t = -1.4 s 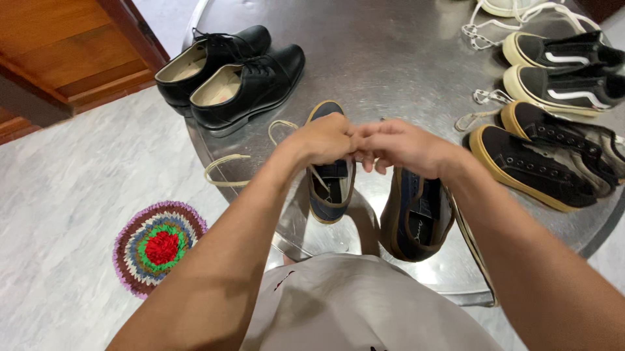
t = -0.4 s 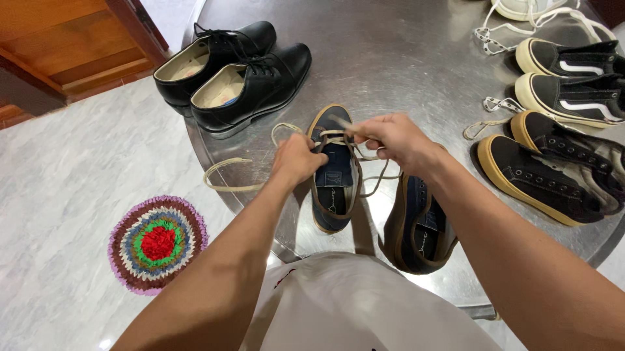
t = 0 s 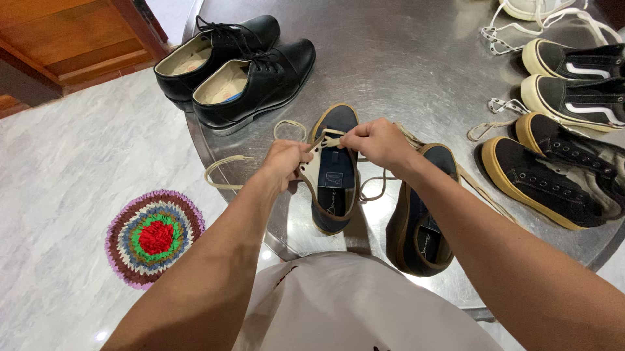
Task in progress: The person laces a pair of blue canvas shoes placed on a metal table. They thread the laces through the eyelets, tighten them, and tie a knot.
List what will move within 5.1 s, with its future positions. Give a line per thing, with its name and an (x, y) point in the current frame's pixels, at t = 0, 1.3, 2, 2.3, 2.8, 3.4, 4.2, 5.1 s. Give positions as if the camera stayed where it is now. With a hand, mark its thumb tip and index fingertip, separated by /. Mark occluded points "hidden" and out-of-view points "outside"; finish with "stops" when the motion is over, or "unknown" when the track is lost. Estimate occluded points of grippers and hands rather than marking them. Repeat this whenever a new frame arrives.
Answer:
left hand: (311, 156)/(315, 148) (316, 145)/(319, 151) (230, 168)/(216, 153) (314, 153)/(308, 151) (316, 153)/(316, 157) (283, 153)/(280, 148) (320, 91)/(325, 97) (377, 61)/(383, 72)
right hand: (344, 140)/(342, 146) (336, 151)/(339, 149) (358, 158)/(384, 132) (354, 157)/(375, 138) (360, 155)/(375, 140) (357, 155)/(367, 144) (364, 157)/(375, 146) (395, 34)/(364, 50)

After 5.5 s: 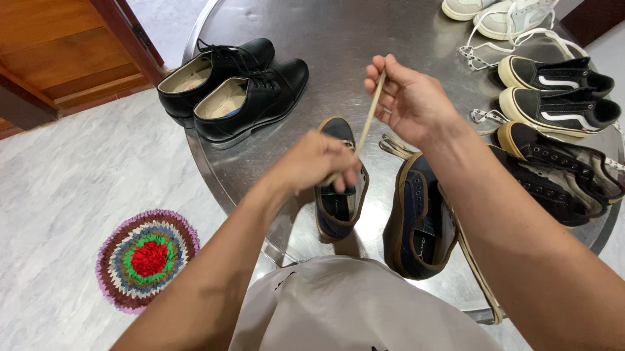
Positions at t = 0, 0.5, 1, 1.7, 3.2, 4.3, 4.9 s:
blue canvas shoe with tan sole: (340, 185) (340, 185) (340, 185) (339, 187) (336, 183) (341, 182) (332, 172)
beige shoelace: (357, 151) (332, 155) (327, 162) (352, 154) (371, 168) (336, 158) (334, 152)
left hand: (355, 159)/(357, 169) (295, 225)/(296, 227) (329, 115)/(329, 130) (345, 157)/(342, 160) (447, 191)/(440, 196) (294, 157)/(294, 160) (355, 176)/(339, 191)
right hand: (389, 55)/(373, 65) (383, 55)/(367, 61) (335, 117)/(322, 133) (361, 170)/(361, 167) (612, 151)/(608, 156) (365, 165)/(368, 167) (346, 196)/(341, 175)

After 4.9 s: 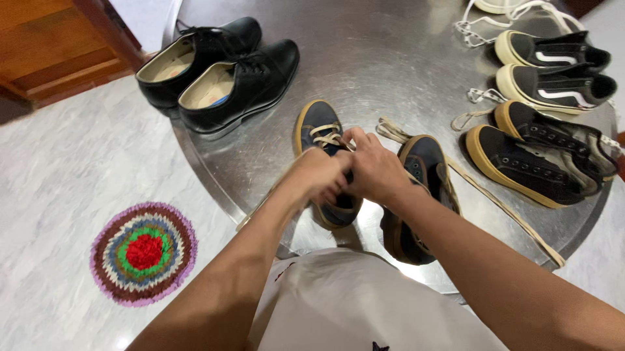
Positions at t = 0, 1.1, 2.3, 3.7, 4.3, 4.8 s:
blue canvas shoe with tan sole: (326, 161) (341, 168) (334, 166) (326, 179) stops
beige shoelace: (327, 139) (351, 153) (341, 148) (330, 149) (326, 152) (324, 152)
left hand: (350, 164)/(334, 180) (327, 150)/(342, 151) (336, 167)/(339, 157) (316, 161)/(313, 144) (312, 154)/(315, 157) (207, 152)/(222, 147)
right hand: (342, 185)/(336, 163) (372, 140)/(369, 141) (342, 165)/(344, 158) (332, 157)/(332, 157) (327, 158)/(335, 148) (338, 175)/(365, 133)

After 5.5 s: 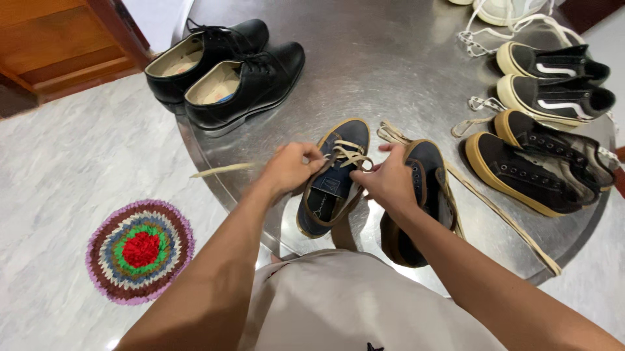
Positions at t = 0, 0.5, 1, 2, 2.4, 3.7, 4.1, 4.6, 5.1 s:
left hand: (317, 162)/(316, 155) (279, 173)/(278, 181) (314, 173)/(310, 173) (324, 166)/(322, 161) (315, 164)/(316, 168) (306, 166)/(309, 172) (307, 167)/(310, 173) (308, 168)/(307, 175) (314, 172)/(311, 173)
right hand: (353, 175)/(381, 151) (366, 166)/(375, 157) (358, 162)/(356, 146) (355, 161)/(356, 158) (359, 160)/(359, 143) (368, 140)/(370, 147) (363, 155)/(362, 156) (365, 148)/(366, 155) (360, 156)/(361, 152)

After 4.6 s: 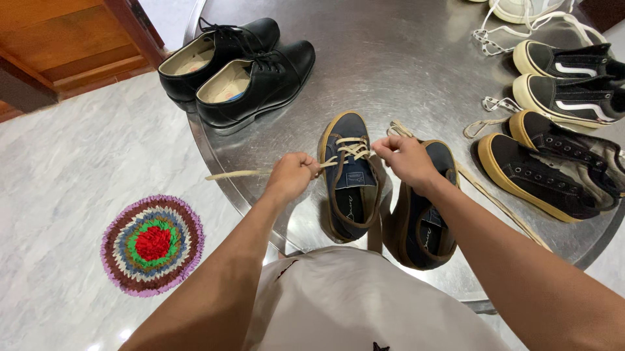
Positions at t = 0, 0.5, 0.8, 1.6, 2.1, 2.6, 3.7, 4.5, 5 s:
left hand: (316, 166)/(316, 172) (322, 170)/(319, 171) (321, 168)/(319, 167) (334, 159)/(330, 160) (349, 176)/(351, 158) (339, 162)/(340, 156) (336, 162)/(339, 151) stops
right hand: (375, 147)/(376, 154) (369, 154)/(370, 151) (367, 155)/(365, 148) (358, 153)/(361, 153) (362, 163)/(353, 159) (366, 162)/(367, 159) (361, 161)/(358, 157) (369, 160)/(369, 157) (356, 163)/(353, 159)

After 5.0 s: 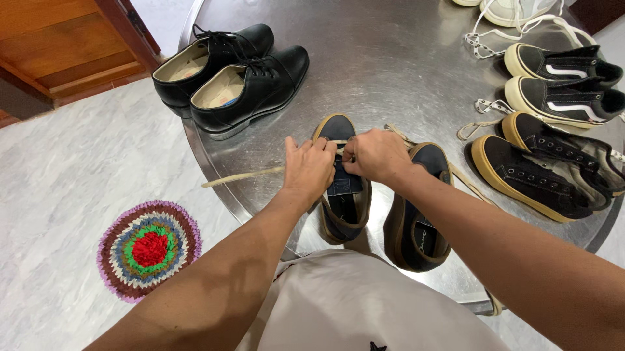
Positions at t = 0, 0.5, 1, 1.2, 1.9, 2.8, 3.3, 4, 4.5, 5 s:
left hand: (328, 165)/(330, 154) (332, 171)/(327, 168) (328, 170)/(328, 167) (330, 169)/(329, 162) (336, 178)/(332, 172) (331, 177)/(328, 170) (330, 176)/(326, 167) (311, 166)/(313, 164) (311, 167)/(305, 180) (298, 157)/(309, 177)
right hand: (351, 166)/(348, 162) (348, 159)/(350, 162) (348, 167)/(346, 161) (346, 164)/(347, 162) (361, 174)/(351, 172) (358, 159)/(353, 156) (366, 159)/(370, 153) (333, 170)/(335, 180) (353, 171)/(351, 181) (360, 165)/(353, 165)

